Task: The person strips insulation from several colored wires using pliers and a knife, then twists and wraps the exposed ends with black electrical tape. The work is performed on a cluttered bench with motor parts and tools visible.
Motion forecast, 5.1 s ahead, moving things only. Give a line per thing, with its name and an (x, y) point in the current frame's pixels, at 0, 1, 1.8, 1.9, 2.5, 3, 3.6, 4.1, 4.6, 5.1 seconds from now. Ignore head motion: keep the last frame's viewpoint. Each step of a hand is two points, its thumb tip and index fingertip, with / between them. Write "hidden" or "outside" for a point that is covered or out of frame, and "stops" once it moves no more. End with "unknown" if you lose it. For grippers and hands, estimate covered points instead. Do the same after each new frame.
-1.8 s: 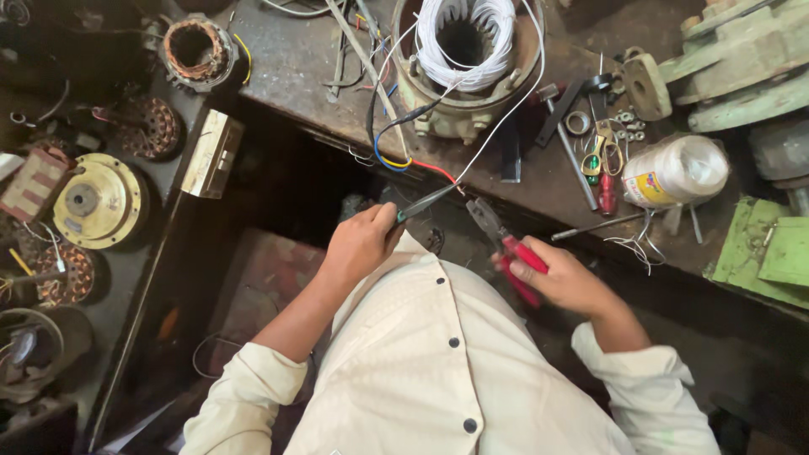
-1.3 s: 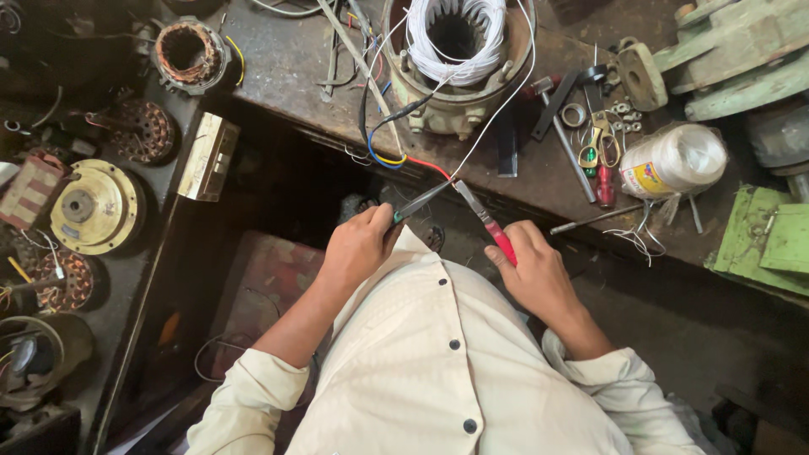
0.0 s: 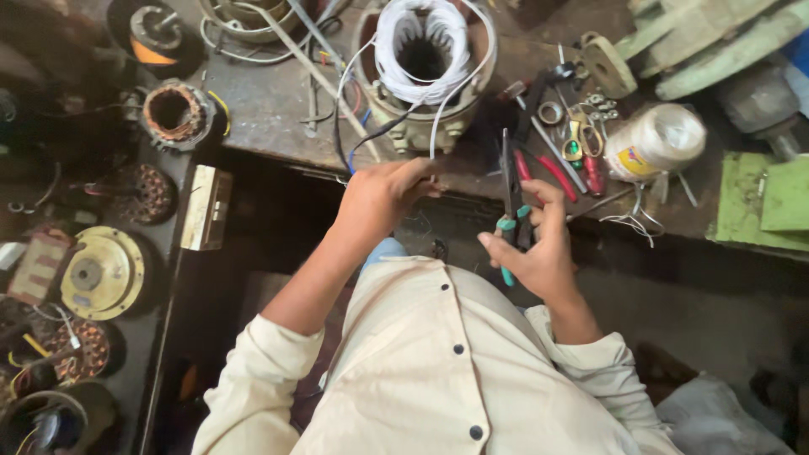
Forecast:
teal-handled long-nose pliers: (512, 209) (440, 165) (447, 176) (444, 182) (510, 168) stops
black electrical tape roll: (550, 112) (550, 112) (550, 112) (550, 112) (550, 112) (550, 112) (550, 112) (550, 112) (519, 145) (451, 181)
white motor lead wire: (460, 88) (453, 62) (455, 67) (454, 72) (466, 93) (500, 80) (511, 86) (481, 111) (494, 101) (506, 98)
cable with red, yellow and blue wires: (346, 159) (321, 151) (326, 158) (325, 161) (348, 174) (360, 175) (356, 183) stops
left hand: (431, 189)/(431, 167) (430, 162)/(423, 137) (428, 166)/(417, 126) (427, 169)/(412, 130) (425, 190)/(419, 176) (445, 191)/(439, 170) (436, 191)/(430, 184) (410, 191)/(408, 181) (408, 197)/(409, 180) (424, 189)/(416, 176)
right hand: (488, 235)/(520, 183) (430, 186)/(452, 159) (435, 183)/(441, 180) (440, 181)/(451, 179) (501, 180)/(515, 148) (460, 166)/(445, 146) (465, 162)/(465, 152) (576, 110)/(569, 98) (528, 155)/(527, 148) (440, 199)/(446, 188)

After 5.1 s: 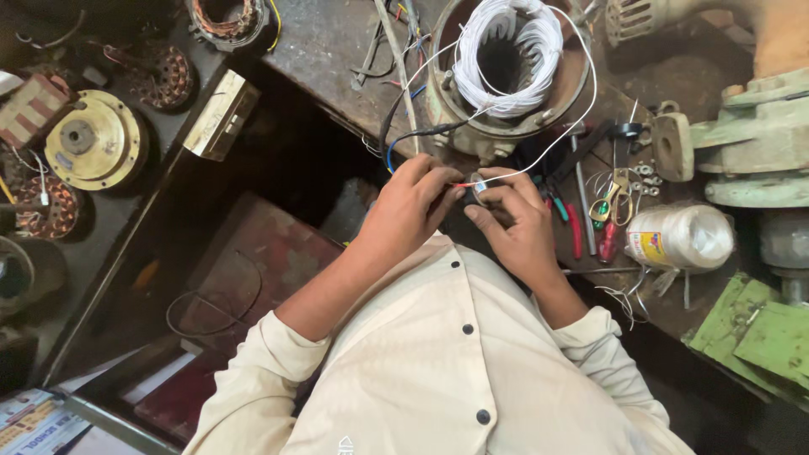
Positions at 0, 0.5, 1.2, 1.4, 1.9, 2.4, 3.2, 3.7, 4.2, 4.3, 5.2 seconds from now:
black electrical tape roll: (478, 190) (476, 195) (465, 194) (474, 206) (462, 185) (458, 157) (469, 152) (459, 152) (467, 162) (459, 152) hidden
cable with red, yellow and blue wires: (388, 162) (382, 157) (385, 160) (387, 158) (380, 149) (382, 151) (387, 155) (378, 151) (364, 158) (370, 156) (375, 170)
left hand: (459, 194)/(455, 178) (443, 192)/(446, 162) (445, 192)/(449, 177) (442, 199)/(451, 181) (437, 186)/(440, 173) (457, 186)/(441, 183) (461, 185)/(452, 179) (459, 180)/(444, 180) (447, 190)/(445, 176) (452, 183)/(440, 180) (464, 176)/(463, 171)
right hand: (469, 209)/(478, 199) (477, 217)/(484, 208) (461, 218)/(467, 207) (470, 231)/(470, 207) (477, 198)/(500, 164) (484, 199)/(503, 195) (477, 192)/(492, 189) (492, 191)/(508, 186) (497, 193)/(509, 175) (493, 191)/(507, 171) (480, 198)/(477, 189)

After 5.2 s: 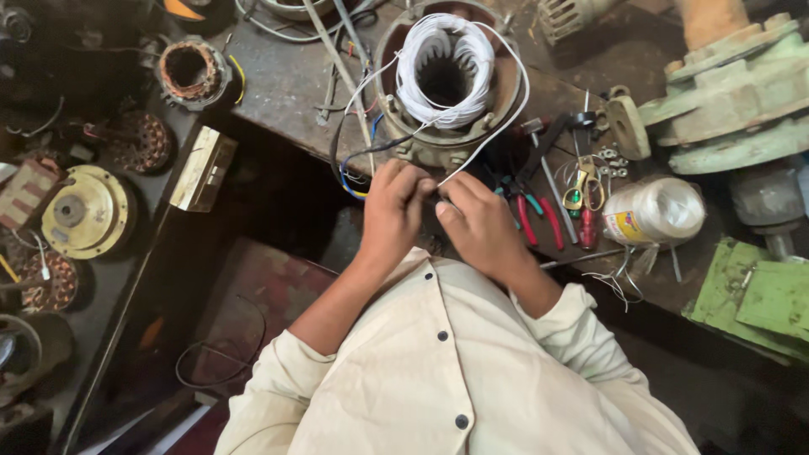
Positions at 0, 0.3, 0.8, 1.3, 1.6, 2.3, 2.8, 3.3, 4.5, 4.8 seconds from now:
brass-handled scissors: (585, 174) (585, 174) (585, 174) (585, 174) (585, 174) (585, 174) (582, 179) (535, 252) (530, 241) (544, 233)
long black rubber tape strip: hidden hidden hidden hidden hidden (484, 177) (549, 136) (573, 121) (585, 123) (599, 154)
white motor lead wire: (508, 121) (492, 115) (484, 127) (494, 125) (495, 117) (497, 126) stops
cable with red, yellow and blue wires: (350, 190) (343, 188) (338, 186) (347, 183) (357, 194) (345, 225) stops
left hand: (424, 186)/(423, 182) (420, 189)/(409, 186) (417, 200)/(409, 190) (415, 209)/(413, 191) (435, 213)/(437, 198) (460, 209)/(465, 197) (522, 193)/(537, 163) (546, 172)/(558, 131) (549, 181)/(562, 132) (551, 203)/(568, 158)
right hand: (437, 205)/(436, 197) (477, 201)/(473, 194) (534, 161)/(542, 152) (503, 119)/(512, 113) (506, 101)/(515, 95) (528, 180)/(534, 166) (565, 191)/(566, 193) (514, 302)/(505, 282) (499, 274)/(502, 278) (515, 274)/(505, 268)

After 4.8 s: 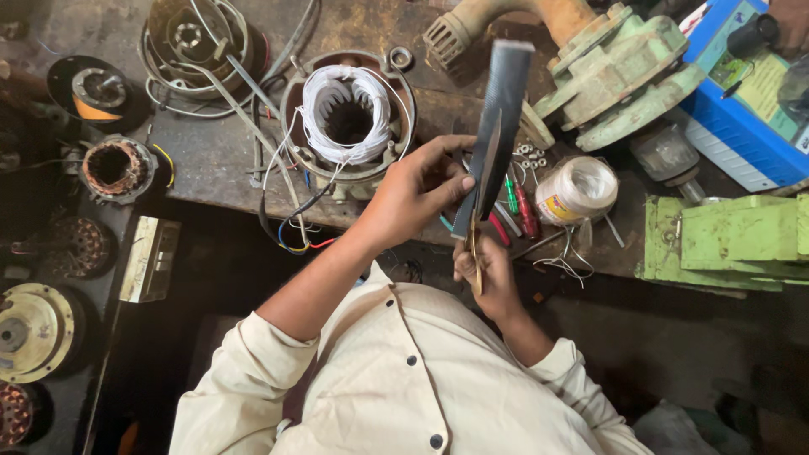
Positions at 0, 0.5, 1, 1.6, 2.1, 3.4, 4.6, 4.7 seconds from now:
brass-handled scissors: (475, 217) (472, 217) (469, 219) (482, 220) (478, 194) (492, 169) stops
long black rubber tape strip: (496, 136) (495, 139) (504, 126) (517, 165) (500, 139) hidden hidden hidden
short black rubber tape piece: hidden hidden hidden hidden hidden (391, 249) (354, 224) (354, 221)
left hand: (467, 186)/(473, 146) (468, 187)/(477, 147) (447, 173)/(470, 143) (449, 162)/(457, 143) (438, 153)/(445, 138) (382, 248)/(382, 245) (349, 227)/(355, 225) (349, 225)/(354, 223)
right hand: (460, 261)/(454, 260) (458, 260)/(453, 256) (464, 266)/(454, 263) (495, 269)/(473, 265) (473, 222)/(471, 222) (402, 244)/(392, 234) (357, 224)/(355, 211) (356, 225)/(355, 212)

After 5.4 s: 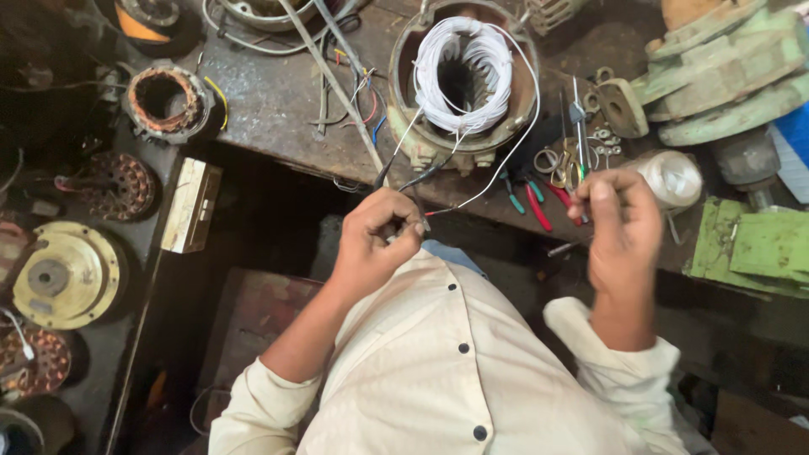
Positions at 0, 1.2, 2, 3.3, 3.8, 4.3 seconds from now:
short black rubber tape piece: (402, 227) (489, 213) (502, 225) (499, 217) (571, 158) (462, 205)
white motor lead wire: (514, 147) (514, 147) (514, 147) (522, 133) (560, 116) (544, 123)
cable with red, yellow and blue wires: (383, 181) (383, 181) (383, 181) (386, 214) (381, 184) (355, 180)
left hand: (421, 227)/(421, 222) (468, 225)/(467, 202) (504, 251)/(497, 225) (445, 231)/(454, 200) (431, 205)/(443, 180) (428, 199)/(421, 187)
right hand: (584, 182)/(575, 185) (520, 224)/(514, 219) (506, 232)/(502, 226) (506, 194)/(502, 187) (589, 114)/(581, 106) (464, 204)/(458, 189)

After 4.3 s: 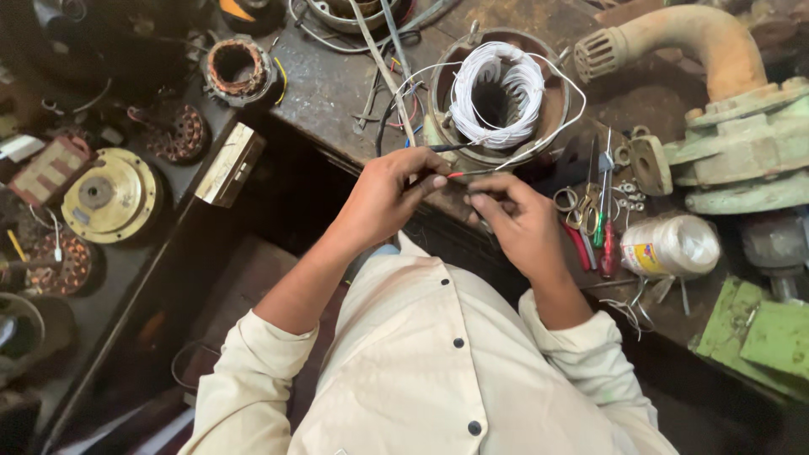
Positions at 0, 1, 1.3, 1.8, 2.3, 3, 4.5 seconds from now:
short black rubber tape piece: (475, 202) (433, 194) (423, 189) (437, 151) (427, 146) (446, 147) (428, 194)
white motor lead wire: (561, 128) (528, 132) (518, 125) (507, 109) (497, 94) (513, 114) (499, 129)
cable with red, yellow and blue wires: (382, 145) (347, 111) (346, 115) (350, 139) (343, 123) (353, 142) (343, 123)
left hand: (443, 184)/(440, 173) (417, 180)/(434, 165) (414, 183)/(423, 169) (419, 193)/(422, 171) (417, 189)/(422, 175) (422, 199)/(439, 171) (420, 190)/(431, 181)
right hand: (477, 201)/(474, 187) (459, 195)/(468, 185) (438, 180)/(434, 181) (455, 155)/(457, 144) (454, 164)/(463, 129) (454, 157)/(464, 153) (442, 192)/(430, 192)

